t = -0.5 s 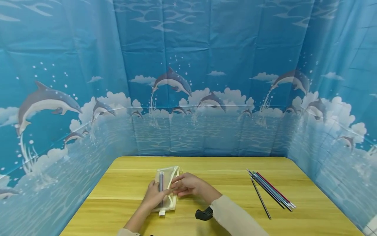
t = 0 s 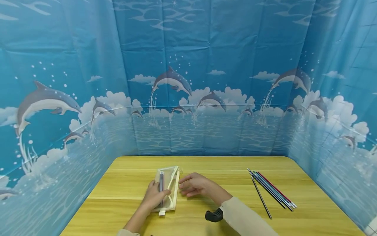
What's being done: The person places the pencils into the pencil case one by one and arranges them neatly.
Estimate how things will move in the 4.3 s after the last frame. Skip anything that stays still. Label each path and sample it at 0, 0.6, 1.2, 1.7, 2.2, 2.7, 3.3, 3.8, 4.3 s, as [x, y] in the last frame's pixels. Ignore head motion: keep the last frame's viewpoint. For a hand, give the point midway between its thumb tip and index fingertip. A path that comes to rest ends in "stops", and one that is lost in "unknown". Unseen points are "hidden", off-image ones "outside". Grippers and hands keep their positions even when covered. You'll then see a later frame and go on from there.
right hand: [185, 184] [199, 182] [218, 175] [236, 174] [257, 172] [277, 177] [282, 182] [280, 185] [281, 185]

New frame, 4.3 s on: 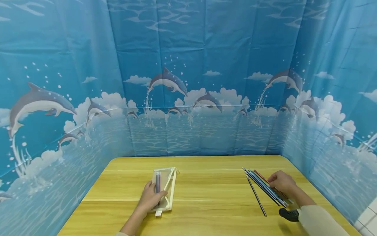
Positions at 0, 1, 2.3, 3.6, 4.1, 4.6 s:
red pencil: [272, 186] [258, 177] [238, 178] [215, 187] [205, 186] [194, 188]
right hand: [275, 183] [259, 173] [241, 176] [219, 182] [210, 182] [199, 184]

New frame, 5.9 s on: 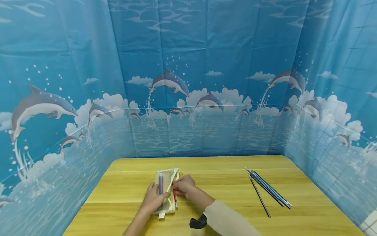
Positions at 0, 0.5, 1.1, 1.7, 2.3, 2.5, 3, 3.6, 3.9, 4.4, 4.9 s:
right hand: [178, 185] [173, 187] [179, 183] [188, 181] [201, 177] [205, 176] [217, 175] [234, 174] [242, 174] [259, 173] [273, 178]

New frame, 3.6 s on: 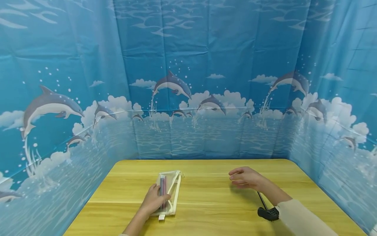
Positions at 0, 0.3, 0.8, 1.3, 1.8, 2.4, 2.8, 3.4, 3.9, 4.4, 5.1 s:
dark striped pencil: [275, 192] [275, 192] [275, 192] [275, 192] [275, 192] [277, 190] [277, 186] [263, 183] [248, 185] [231, 187] [213, 191]
right hand: [236, 177] [245, 176] [262, 176] [277, 181] [278, 186] [279, 188] [280, 183] [267, 179] [251, 180] [235, 182] [218, 187]

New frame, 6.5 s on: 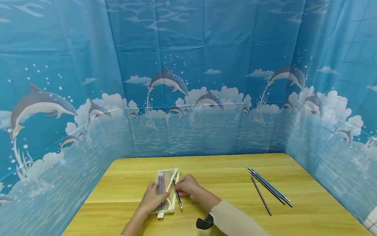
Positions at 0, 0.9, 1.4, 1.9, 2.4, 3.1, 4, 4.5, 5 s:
right hand: [180, 187] [178, 184] [179, 185] [187, 184] [200, 181] [216, 175] [253, 169] [269, 173] [271, 178]

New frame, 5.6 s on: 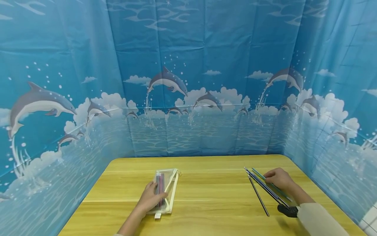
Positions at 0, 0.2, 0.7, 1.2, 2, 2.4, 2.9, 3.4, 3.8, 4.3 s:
teal pencil: [271, 184] [270, 181] [256, 178] [238, 179] [208, 185] [192, 189] [180, 190] [174, 194] hidden hidden
right hand: [270, 178] [270, 175] [258, 171] [241, 172] [211, 178] [197, 181] [186, 183] [180, 185] [174, 187] [175, 188]

